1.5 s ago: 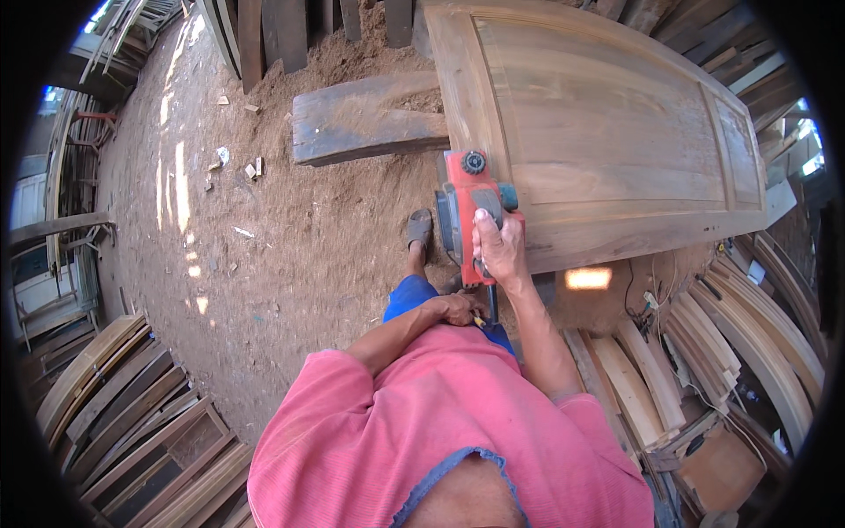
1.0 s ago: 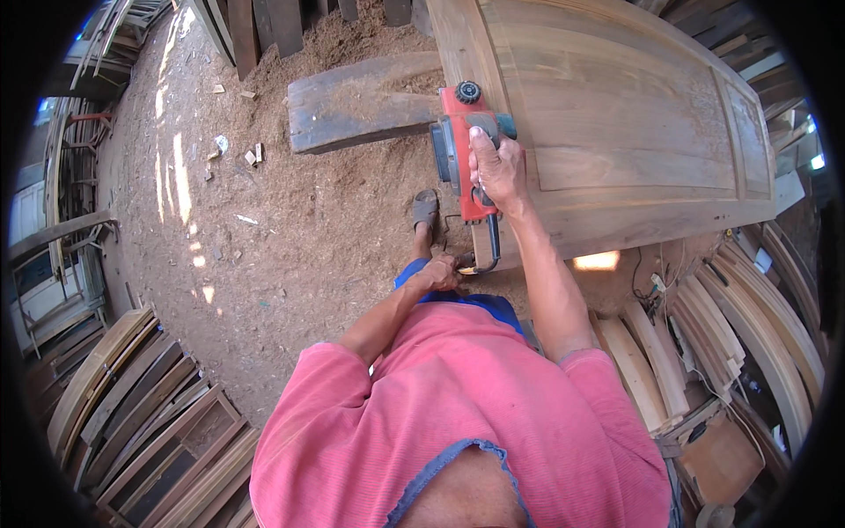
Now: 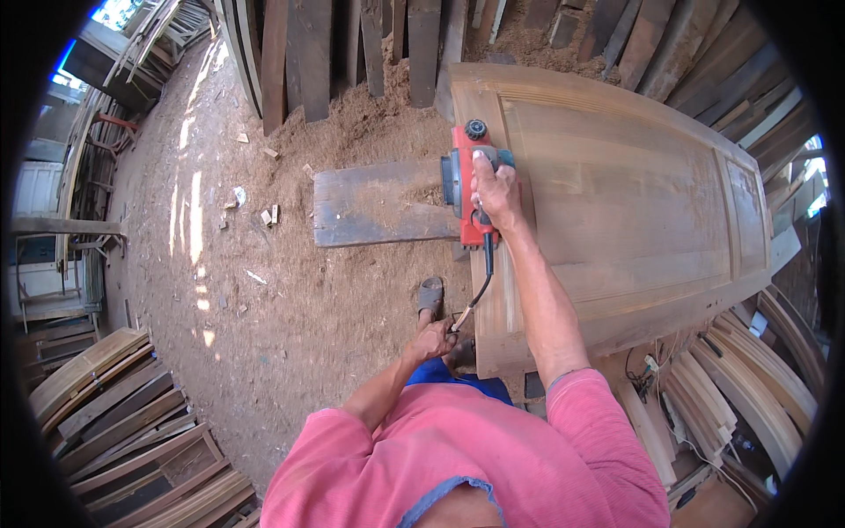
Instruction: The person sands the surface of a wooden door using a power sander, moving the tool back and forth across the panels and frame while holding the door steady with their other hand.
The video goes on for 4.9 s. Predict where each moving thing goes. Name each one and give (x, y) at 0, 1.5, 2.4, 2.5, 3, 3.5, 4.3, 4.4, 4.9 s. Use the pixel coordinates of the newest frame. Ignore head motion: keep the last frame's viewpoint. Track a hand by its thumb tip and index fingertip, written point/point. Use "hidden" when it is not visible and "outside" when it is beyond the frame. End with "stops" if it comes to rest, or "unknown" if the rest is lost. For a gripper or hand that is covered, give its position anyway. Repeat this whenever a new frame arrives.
red electric hand planer: (475, 181) (469, 103) (520, 376) (519, 383) (505, 324) (500, 250) (490, 159) (488, 149) (481, 113)
black power cord with yellow tape: (462, 318) (460, 247) (476, 335) (479, 349) (486, 398) (458, 359) (454, 304) (455, 298) (457, 264)
left hand: (453, 337)/(452, 329) (434, 305)/(431, 296) (453, 292)/(473, 307) (450, 297)/(469, 312) (481, 384)/(490, 377) (446, 371)/(449, 361) (434, 336)/(431, 330) (435, 332)/(431, 327) (435, 315)/(431, 310)
right hand: (476, 154)/(475, 177) (470, 66)/(470, 84) (526, 386)/(519, 393) (524, 400)/(516, 404) (515, 322)/(506, 334) (510, 234)/(502, 251) (493, 124)/(491, 147) (490, 114)/(490, 136) (483, 73)/(482, 93)

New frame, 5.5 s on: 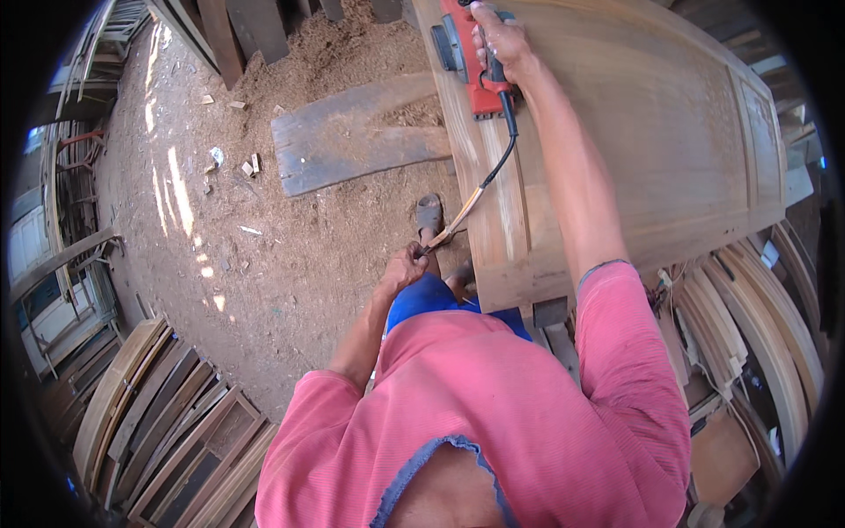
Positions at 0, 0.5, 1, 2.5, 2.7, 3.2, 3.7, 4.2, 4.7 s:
red electric hand planer: (473, 50) (523, 257) (521, 249) (457, 14) (454, 2) (488, 129) (552, 326) (518, 391) (528, 379)
black power cord with yellow tape: (463, 211) (461, 321) (460, 311) (452, 179) (452, 165) (455, 235) (488, 402) (452, 426) (455, 416)
left hand: (424, 261)/(421, 258) (425, 296)/(425, 288) (426, 291)/(427, 282) (425, 231)/(420, 227) (424, 228)/(418, 224) (415, 218)/(417, 214) (464, 188)/(476, 192) (473, 185)/(481, 183) (498, 261)/(499, 257)
right hand: (469, 8)/(469, 28) (533, 278)/(526, 283) (530, 265)/(522, 273) outside/(457, 1) outside (494, 116)/(490, 137) (565, 345)/(551, 333) (532, 399)/(520, 395) (546, 400)/(535, 387)

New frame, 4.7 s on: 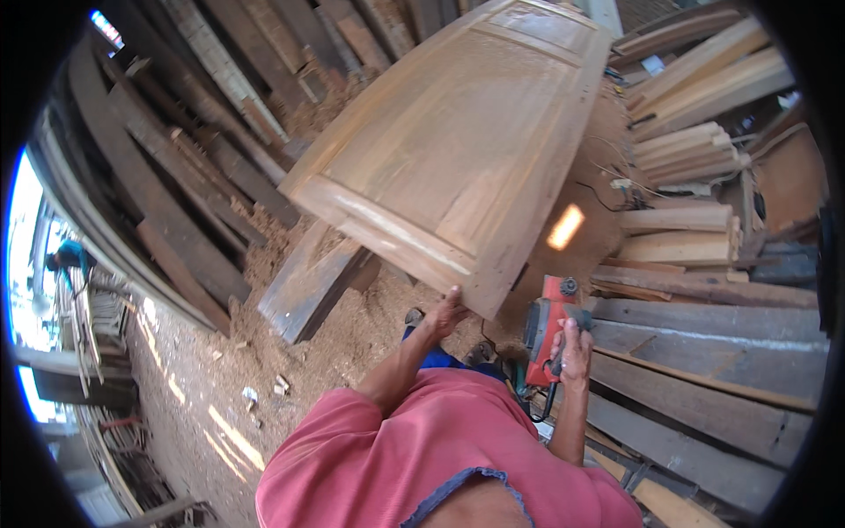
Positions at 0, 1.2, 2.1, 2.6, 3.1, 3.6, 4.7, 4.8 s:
red electric hand planer: (552, 327) (347, 248) (364, 200) (331, 200) (331, 200) (331, 200) (339, 191) (336, 187)
black power cord with yellow tape: (539, 416) (345, 312) (361, 274) (305, 259) (305, 259) (305, 259) (305, 257) (303, 251)
left hand: (460, 286)/(465, 287) (305, 377)/(323, 381) (280, 349)/(290, 360) (232, 327)/(241, 340) (232, 319)/(240, 329) (238, 280)/(244, 288) (325, 191)/(338, 164) (330, 178)/(340, 151)
right hand: (574, 321)/(563, 326) (351, 195)/(349, 216) (373, 164)/(371, 177) (240, 242)/(253, 247) (223, 315)/(237, 320) (226, 270)/(243, 277) (341, 194)/(349, 198) (339, 189)/(344, 196)

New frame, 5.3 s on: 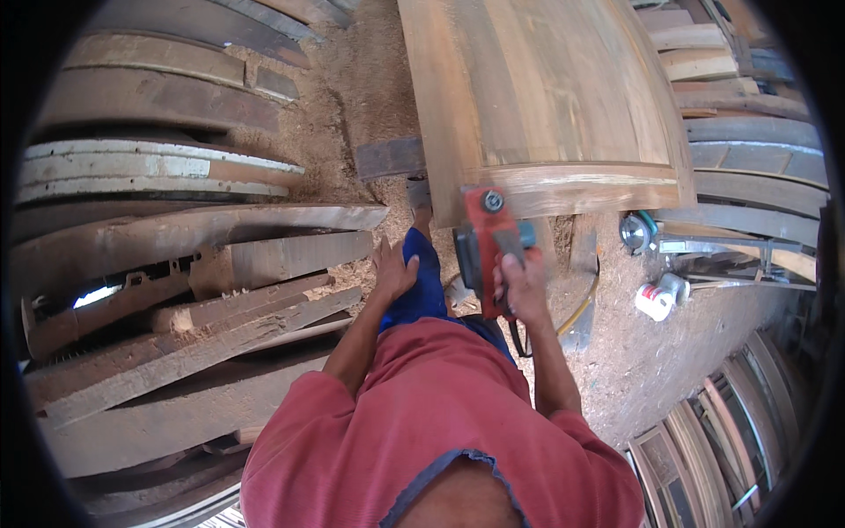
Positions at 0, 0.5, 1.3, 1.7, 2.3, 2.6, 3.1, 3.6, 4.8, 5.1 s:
red electric hand planer: (492, 249) (475, 226) (446, 95) (446, 151) (446, 218) (434, 125) (503, 173) (482, 238) (542, 95) (625, 231)
black power cord with yellow tape: (576, 314) (566, 309) (491, 173) (553, 233) (548, 295) (564, 242) (576, 258) (564, 302) (536, 217) (534, 310)
left hand: (416, 259)/(400, 237) (418, 278)/(409, 264) (406, 267)/(401, 258) (406, 268)/(401, 260) (406, 270)/(401, 261) (407, 259)/(399, 248) (439, 211)/(431, 202) (426, 256)/(423, 249) (419, 136)/(403, 121) (421, 80)/(415, 92)
right hand: (504, 256)/(498, 267) (478, 231)/(479, 245) (447, 69)/(447, 87) (446, 137)/(447, 158) (443, 225)/(448, 223) (434, 102)/(438, 125) (520, 163)/(510, 175) (480, 247)/(479, 257) (576, 98)/(558, 109) (647, 259)/(630, 250)

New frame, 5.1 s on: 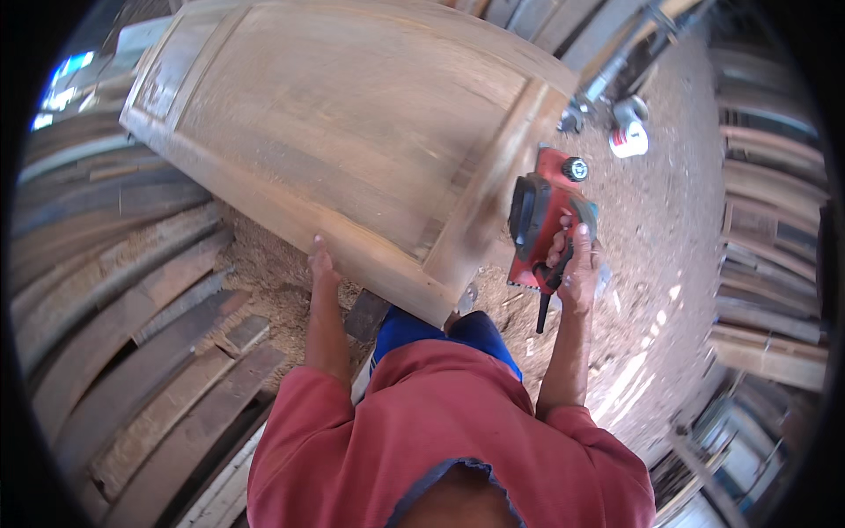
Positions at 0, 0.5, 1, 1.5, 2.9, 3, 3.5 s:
red electric hand planer: (547, 219) (610, 309) (621, 337) (593, 382) (573, 277) (561, 283) (515, 291)
black power cord with yellow tape: (541, 321) (579, 298) (549, 316) (525, 297) (408, 262) (389, 309) (439, 335)
left hand: (318, 235)/(324, 239) (318, 222)/(326, 225) (462, 237)/(454, 235) (557, 189)/(559, 207) (302, 57)/(303, 65) (267, 161)/(270, 170) (412, 244)/(403, 194)
right hand: (581, 225)/(564, 223) (638, 319)/(623, 310) (655, 360)/(646, 349) (614, 387)/(607, 385) (580, 285)/(576, 280) (563, 290)/(560, 285) (517, 288)/(509, 295)

